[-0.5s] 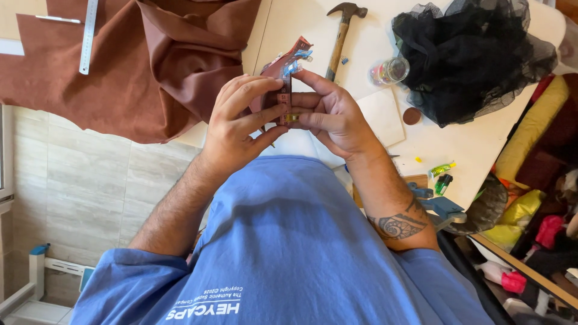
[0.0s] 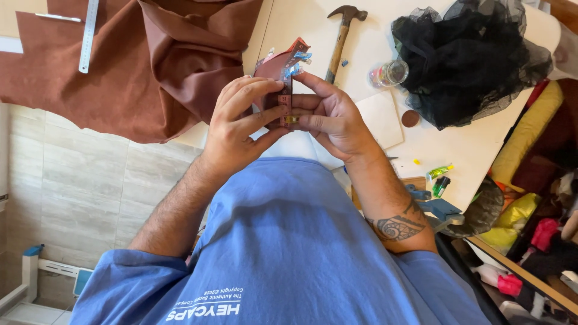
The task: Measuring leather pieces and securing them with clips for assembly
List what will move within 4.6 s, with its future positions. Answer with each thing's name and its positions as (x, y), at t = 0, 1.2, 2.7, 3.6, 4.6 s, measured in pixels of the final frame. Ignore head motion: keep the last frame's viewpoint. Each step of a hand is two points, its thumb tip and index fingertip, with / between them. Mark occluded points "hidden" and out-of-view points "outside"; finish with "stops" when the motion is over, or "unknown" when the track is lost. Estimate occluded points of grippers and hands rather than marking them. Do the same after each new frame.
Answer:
small brown leather piece: (274, 76) (278, 116) (284, 107) (273, 121) (273, 121)
pink measuring tape: (284, 99) (286, 126) (314, 115) (277, 87) (277, 87)
bunch of small colorful clips: (295, 66) (321, 103) hidden hidden hidden
left hand: (292, 123)/(286, 110) (164, 75)/(203, 56) (251, 115)/(249, 108) (240, 132)/(238, 125) (242, 125)/(238, 122)
right hand: (298, 123)/(291, 75) (314, 139)/(318, 108) (333, 140)/(329, 132) (325, 118)/(322, 121) (326, 123)/(333, 122)

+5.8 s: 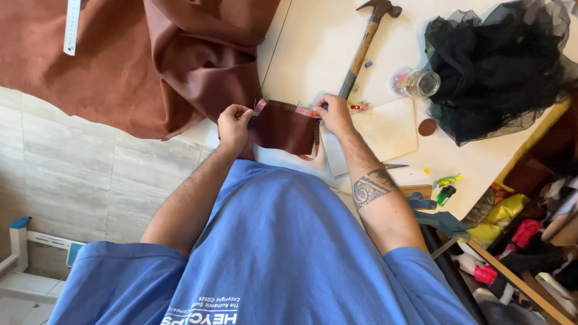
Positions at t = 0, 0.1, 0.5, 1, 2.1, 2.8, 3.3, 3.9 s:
pink measuring tape: (304, 111) (304, 111) (304, 111) (304, 111) (304, 111) (304, 111) (321, 121) (428, 200)
bunch of small colorful clips: hidden hidden (338, 105) hidden (337, 118) (356, 132) (375, 100) (375, 100)
left hand: (250, 111)/(249, 110) (246, 111)/(245, 110) (219, 106)/(225, 107) (277, 88)/(272, 88) (276, 92)/(276, 94) (298, 130)/(298, 114) (269, 126)/(274, 113) (353, 163)/(365, 136)
right hand: (314, 108)/(317, 108) (313, 108)/(319, 104) (338, 94)/(333, 95) (301, 101)/(302, 102) (340, 101)/(338, 99) (360, 115)/(356, 113) (320, 139)/(333, 138) (361, 136)/(363, 141)

